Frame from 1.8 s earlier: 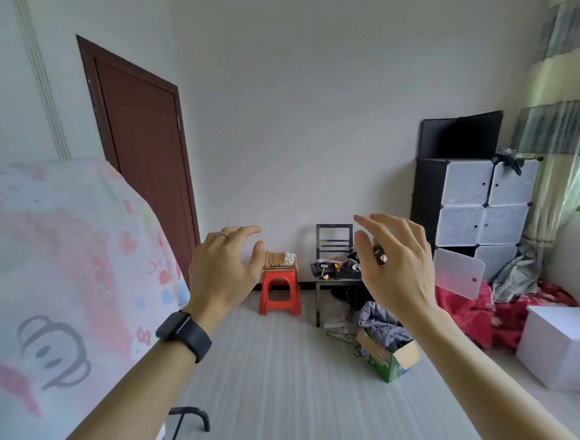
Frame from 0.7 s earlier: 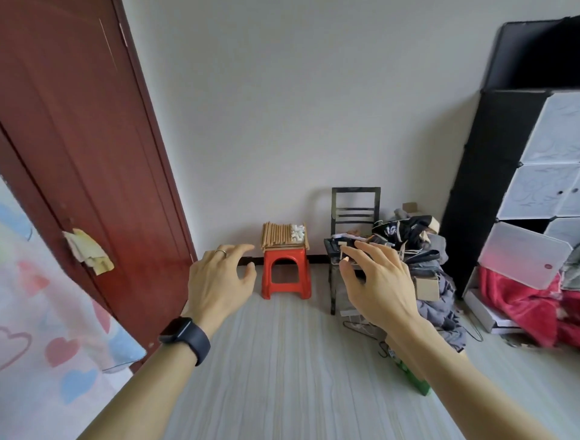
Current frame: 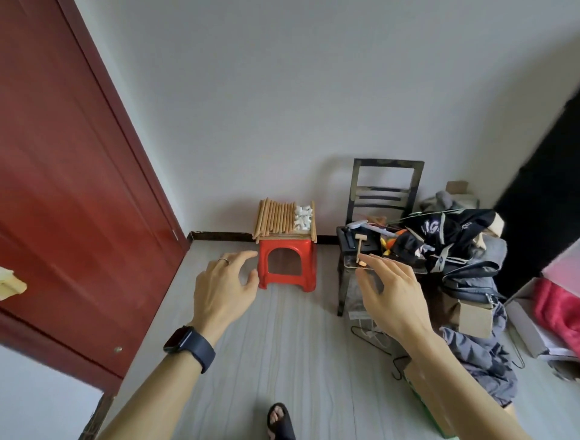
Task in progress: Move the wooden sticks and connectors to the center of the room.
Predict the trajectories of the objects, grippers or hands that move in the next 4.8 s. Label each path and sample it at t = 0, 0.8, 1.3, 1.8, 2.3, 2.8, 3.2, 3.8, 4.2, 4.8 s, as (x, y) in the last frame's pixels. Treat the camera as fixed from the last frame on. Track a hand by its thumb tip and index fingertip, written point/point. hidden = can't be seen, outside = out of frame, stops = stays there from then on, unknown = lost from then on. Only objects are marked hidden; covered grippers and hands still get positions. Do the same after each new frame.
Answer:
stack of slatted wooden shelves: (285, 222) (285, 222) (285, 222) (286, 222) (287, 205) (320, 158) (374, 174) (515, 284) outside hidden
pair of wooden sticks: hidden (263, 216) (263, 216) (261, 223) (262, 203) (297, 147) (353, 151) (490, 227) outside outside
bunch of three short wooden sticks: hidden (290, 217) (290, 217) (292, 223) (293, 205) (327, 161) (382, 181) (530, 305) outside hidden
bunch of white plastic connectors: (303, 218) (303, 218) (303, 218) (303, 217) (304, 200) (339, 162) (394, 189) (554, 339) outside hidden
left hand: (253, 272)/(254, 253) (259, 185)/(261, 183) (253, 193)/(250, 198) (257, 214)/(260, 221) (260, 194)/(262, 202) (301, 138)/(299, 146) (366, 142)/(360, 154) (526, 225)/(498, 237) outside outside
right hand: (362, 271)/(360, 256) (314, 185)/(311, 182) (310, 190)/(310, 192) (314, 215)/(311, 220) (317, 198)/(314, 204) (361, 157)/(355, 170) (428, 182)/(418, 197) outside outside unknown

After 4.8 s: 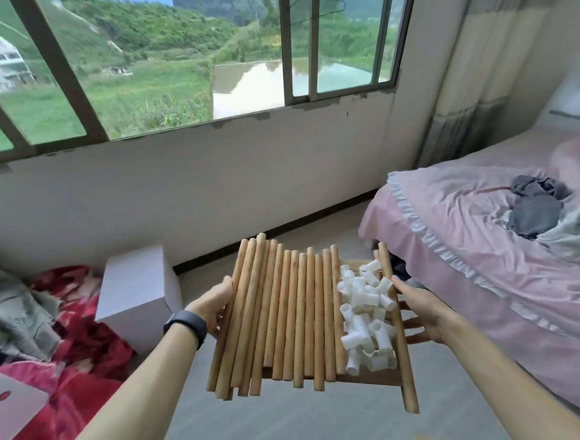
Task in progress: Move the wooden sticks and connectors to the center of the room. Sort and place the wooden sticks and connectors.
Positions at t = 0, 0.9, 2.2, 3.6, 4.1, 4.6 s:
stack of slatted wooden shelves: (311, 319) (319, 257) (306, 319) hidden hidden hidden
pair of wooden sticks: (242, 316) (284, 261) (288, 329) hidden hidden hidden
bunch of three short wooden sticks: (330, 315) (327, 255) (310, 317) hidden hidden hidden
bunch of white plastic connectors: (367, 315) (346, 249) (321, 318) stops
left hand: (229, 276)/(235, 303) (269, 250)/(277, 263) (283, 328)/(278, 335) outside unknown
right hand: (392, 276)/(384, 304) (351, 225)/(348, 235) (323, 297)/(326, 303) (156, 342)/(133, 357) unknown

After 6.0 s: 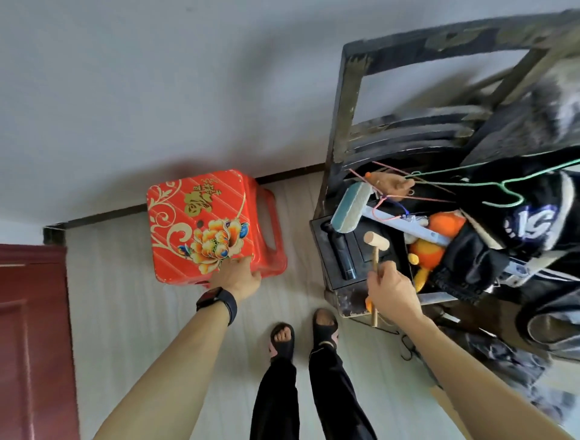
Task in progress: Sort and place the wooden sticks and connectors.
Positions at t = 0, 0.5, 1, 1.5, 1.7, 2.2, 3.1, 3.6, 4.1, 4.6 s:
small wooden mallet: (375, 265) outside hidden hidden hidden hidden outside outside outside outside
left hand: (256, 269)/(249, 253) outside unknown
right hand: (373, 272)/(379, 278) outside unknown

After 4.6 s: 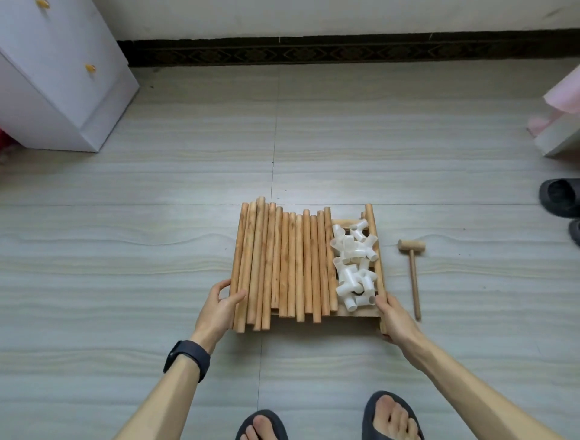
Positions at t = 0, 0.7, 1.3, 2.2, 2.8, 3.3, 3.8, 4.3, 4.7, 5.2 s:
stack of slatted wooden shelves: (308, 268) (323, 286) stops
pair of wooden sticks: (251, 265) (266, 278) (256, 274) (242, 282) (151, 310) (112, 323) (126, 306) (136, 313) stops
bunch of three short wooden sticks: (324, 263) (338, 280) (333, 279) (324, 277) (291, 271) (196, 316) (188, 319) (178, 310) stops
single wooden stick: hidden hidden hidden (260, 282) (260, 282) (260, 282) (260, 282) (252, 285) (248, 283) (231, 290)
bunch of short wooden sticks: hidden hidden hidden (301, 286) (301, 286) (301, 286) (301, 286) (301, 286) (307, 285) (306, 275)
bunch of long wooden sticks: (270, 266) (278, 283) stops
bunch of white plastic connectors: (354, 264) (372, 279) stops
left hand: (245, 289)/(235, 281) (275, 291)/(245, 274) (256, 283)/(249, 277) (252, 280)/(240, 275) (175, 306)/(170, 306) (143, 327)/(128, 311) (154, 319)/(143, 295) (251, 285)/(243, 286) (252, 282)/(245, 280) (236, 280)/(229, 280)
right hand: (377, 293)/(376, 288) (337, 282)/(351, 270) (319, 276)/(343, 273) (316, 274)/(323, 276) (285, 270)/(292, 274) (185, 314)/(209, 300) (188, 308)/(212, 288) (302, 278)/(324, 272) (290, 277)/(303, 273) (295, 263)/(303, 264)

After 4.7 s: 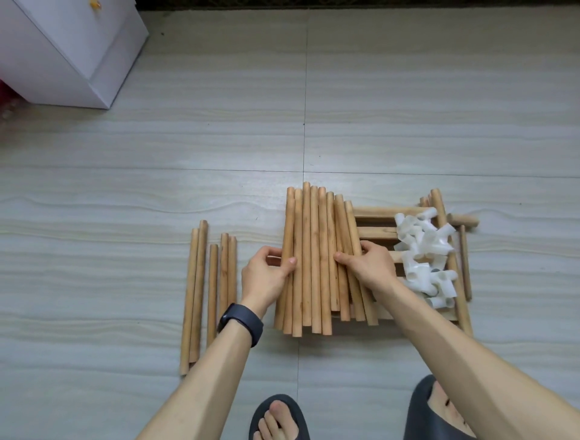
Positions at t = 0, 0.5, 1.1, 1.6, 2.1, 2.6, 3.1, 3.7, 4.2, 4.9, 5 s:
single wooden stick: (287, 257) (269, 263) (224, 288) (231, 280) hidden hidden hidden hidden hidden hidden hidden
bunch of short wooden sticks: (354, 260) (357, 249) (246, 281) (245, 285) hidden hidden hidden hidden hidden hidden hidden
bunch of long wooden sticks: (315, 259) (315, 259) (315, 259) (315, 259) (315, 259) (321, 239) (223, 232) (181, 283) (189, 292) (160, 292) (157, 294)
single short wooden stick: (333, 252) (333, 252) (333, 252) (333, 252) (344, 251) (359, 255) (311, 254) (261, 277) (248, 284) hidden hidden
left hand: (293, 256)/(284, 253) (274, 252)/(266, 252) (227, 282)/(217, 268) (230, 283)/(219, 263) (320, 263)/(294, 237) (341, 267)/(299, 238) (240, 248)/(223, 239) (194, 285)/(158, 267) (207, 298)/(175, 274) (196, 287)/(166, 271) (194, 286)/(167, 268)
right hand: (334, 252)/(345, 247) (342, 236)/(349, 238) (246, 285)/(261, 267) (239, 285)/(247, 263) (338, 260)/(357, 255) (347, 265)/(358, 262) (303, 268)/(311, 261) (237, 305)/(260, 273) (241, 308)/(261, 277) (233, 318)/(220, 284) (239, 315)/(222, 284)

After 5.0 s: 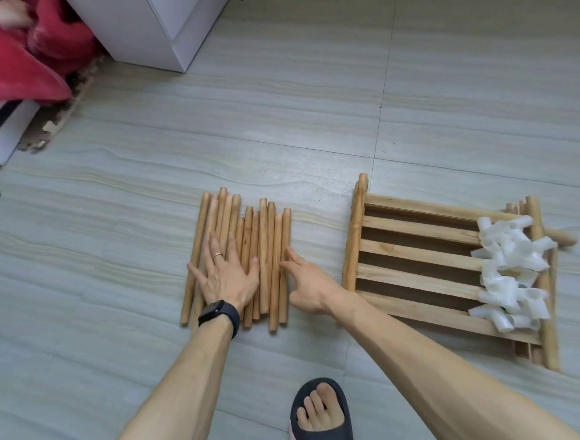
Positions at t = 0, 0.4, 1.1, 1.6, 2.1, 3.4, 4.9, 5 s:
bunch of white plastic connectors: (512, 272) (512, 272) (515, 264) (504, 259) (517, 257) (212, 370) hidden hidden
left hand: (253, 258)/(229, 235) (377, 256)/(360, 223) (501, 289)/(518, 230) (488, 268)/(499, 243) (480, 266)/(486, 247) (212, 396)/(203, 360) (512, 274)/(549, 258) (504, 267)/(545, 257)
right hand: (297, 293)/(280, 260) (455, 272)/(441, 248) (492, 312)/(528, 236) (504, 281)/(507, 246) (527, 283)/(540, 248) (247, 395)/(224, 358) (473, 293)/(519, 265) (477, 291)/(512, 265)

